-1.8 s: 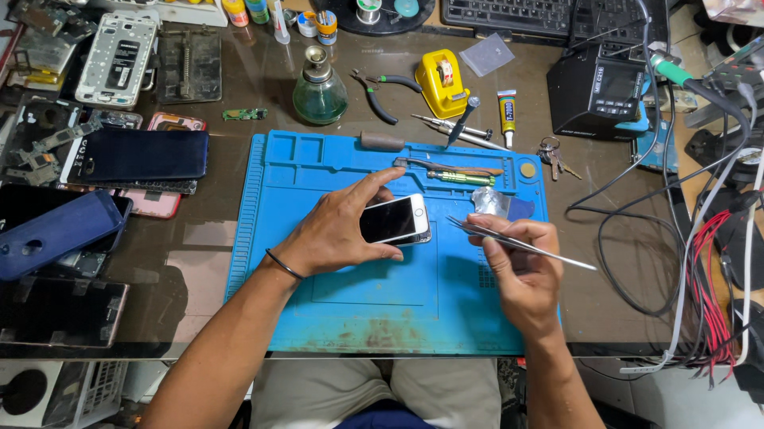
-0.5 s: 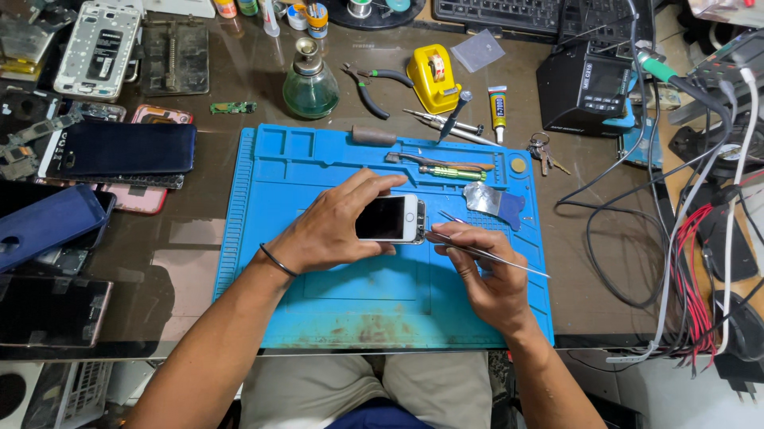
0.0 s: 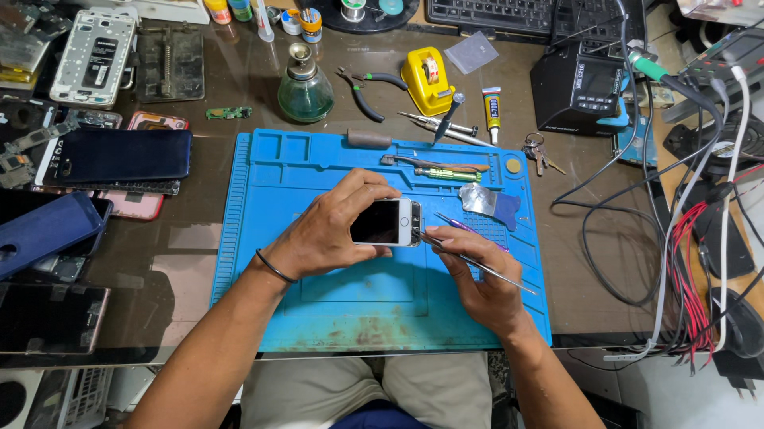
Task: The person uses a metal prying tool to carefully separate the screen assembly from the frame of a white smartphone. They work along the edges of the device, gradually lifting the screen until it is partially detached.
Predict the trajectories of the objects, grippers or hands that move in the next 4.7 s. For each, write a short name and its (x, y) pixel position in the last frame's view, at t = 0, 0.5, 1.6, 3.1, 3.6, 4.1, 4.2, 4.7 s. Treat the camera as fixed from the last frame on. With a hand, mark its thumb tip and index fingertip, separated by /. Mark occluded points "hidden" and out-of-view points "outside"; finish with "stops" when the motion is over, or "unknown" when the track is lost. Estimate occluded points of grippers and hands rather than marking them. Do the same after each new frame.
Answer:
metal tweezers (prying tool): (477, 263) (480, 247) (477, 214) (492, 216) (485, 207) (485, 207) (488, 208) (514, 189)
left hand: (387, 251)/(400, 196) (384, 256)/(398, 186) (385, 262)/(398, 191) (376, 256)/(397, 188) (380, 259)/(398, 188) (376, 257)/(399, 186) (376, 257)/(399, 185) (374, 255)/(396, 180)
right hand: (442, 251)/(445, 241) (442, 244)/(446, 234) (438, 223)/(433, 222) (442, 224)/(437, 218) (442, 217)/(437, 213) (442, 217)/(440, 213) (452, 215)/(448, 209) (508, 215)/(517, 194)

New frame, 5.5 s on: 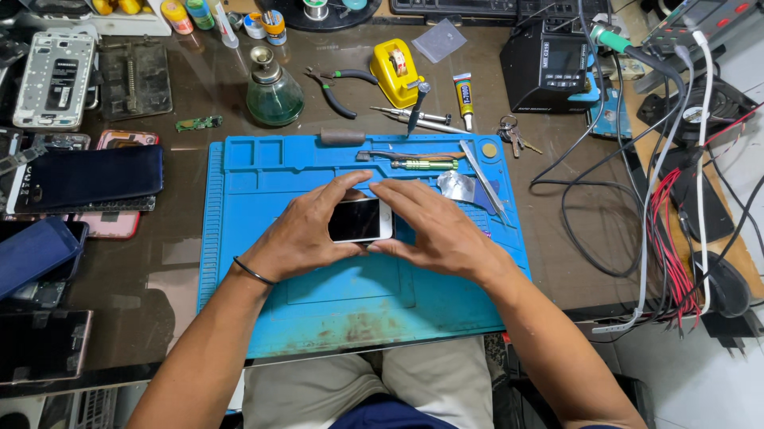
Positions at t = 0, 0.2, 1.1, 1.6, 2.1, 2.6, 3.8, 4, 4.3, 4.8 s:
silver precision screwdriver: (414, 114) (414, 114) (414, 114) (414, 114) (414, 114) (414, 114) (429, 112) (483, 115) (450, 186) (414, 207)
left hand: (361, 253)/(372, 173) (361, 252)/(376, 171) (342, 252)/(357, 178) (343, 251)/(353, 180) (364, 253)/(377, 191) (357, 248)/(375, 188) (350, 247)/(369, 184) stops
right hand: (377, 245)/(370, 189) (372, 249)/(364, 197) (378, 247)/(373, 204) (378, 249)/(373, 203) (392, 245)/(383, 190) (429, 205)/(431, 191) (450, 118)/(457, 113) (479, 123)/(483, 116) (461, 168)/(460, 161) (413, 199)/(421, 172)

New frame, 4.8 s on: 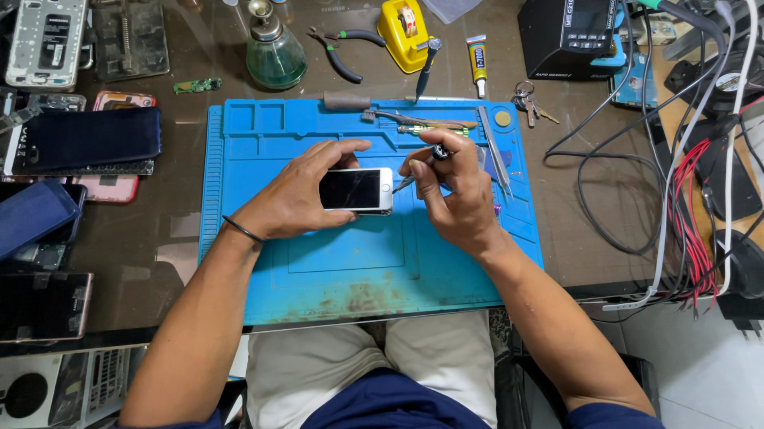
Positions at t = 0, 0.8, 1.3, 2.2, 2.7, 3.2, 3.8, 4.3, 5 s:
silver precision screwdriver: (419, 170) (419, 178) (415, 175) (418, 170) (417, 179) (437, 188) (439, 191) (444, 194) (483, 162)
right hand: (418, 165)/(428, 135) (409, 171)/(413, 148) (393, 187)/(408, 166) (404, 178)/(408, 158) (399, 169)/(412, 162) (437, 194)/(423, 181) (434, 196)/(435, 197) (441, 197)/(439, 196) (476, 176)/(452, 165)

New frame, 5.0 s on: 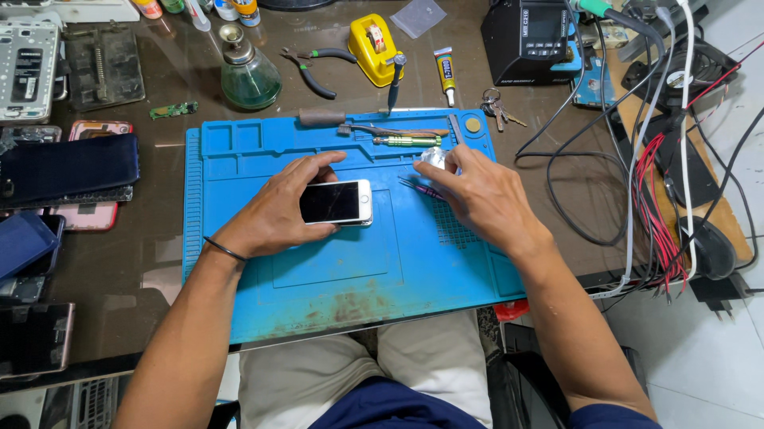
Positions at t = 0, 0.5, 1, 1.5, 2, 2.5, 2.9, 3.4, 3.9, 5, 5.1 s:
metal tweezers (prying tool): (460, 136) (460, 136) (460, 136) (460, 136) (460, 136) (460, 136) (460, 136) (460, 136) (460, 136) (464, 152) (464, 150)
silver precision screwdriver: (451, 168) (438, 181) (424, 194) (409, 208) (405, 207) (410, 203) (414, 202) (412, 198) (411, 199) (429, 217) (429, 217)
right hand: (448, 181)/(425, 172) (431, 183)/(409, 178) (436, 192)/(407, 175) (410, 205)/(398, 205) (405, 202)/(392, 206) (410, 201)/(390, 200) (413, 200)/(388, 200) (404, 198)/(387, 202) (407, 193)/(391, 198) (463, 157)/(473, 151) (463, 154)/(474, 149)

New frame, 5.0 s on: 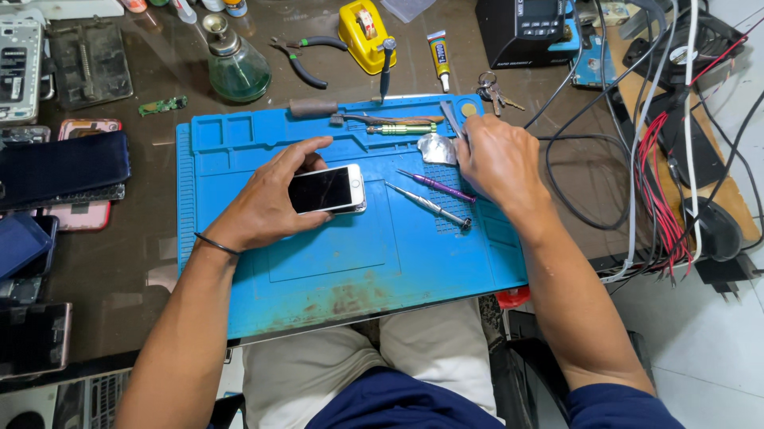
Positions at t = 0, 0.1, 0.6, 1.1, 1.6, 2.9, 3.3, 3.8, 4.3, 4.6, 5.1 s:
metal tweezers (prying tool): (460, 137) (461, 135) (472, 161) (417, 190) (428, 204) (392, 244) (391, 245) (390, 245) (383, 249) stops
right hand: (460, 143)/(471, 137) (461, 140)/(471, 134) (455, 176)/(471, 152) (398, 189)/(405, 186) (419, 254)/(418, 199) (373, 228)/(365, 215) (372, 229)/(363, 215) (370, 229)/(360, 216) (373, 234)/(357, 220) (372, 230)/(358, 216) (377, 235)/(360, 219)

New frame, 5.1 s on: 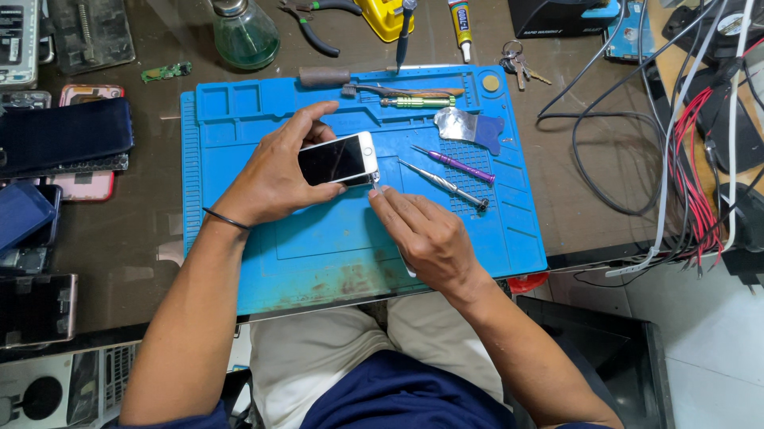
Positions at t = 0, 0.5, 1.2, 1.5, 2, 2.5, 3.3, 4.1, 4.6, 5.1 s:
metal tweezers (prying tool): (393, 229) (404, 218) (441, 157) (439, 130) (428, 133) (420, 123) (419, 120) (426, 121) (426, 120) (418, 115)
right hand: (388, 214)/(370, 197) (386, 202)/(372, 189) (416, 176)/(415, 159) (406, 147)/(404, 139) (395, 150)/(392, 140) (389, 144)/(387, 139) (393, 138)/(405, 129) (403, 141)/(416, 128) (394, 145)/(407, 132) (391, 140)/(403, 124)

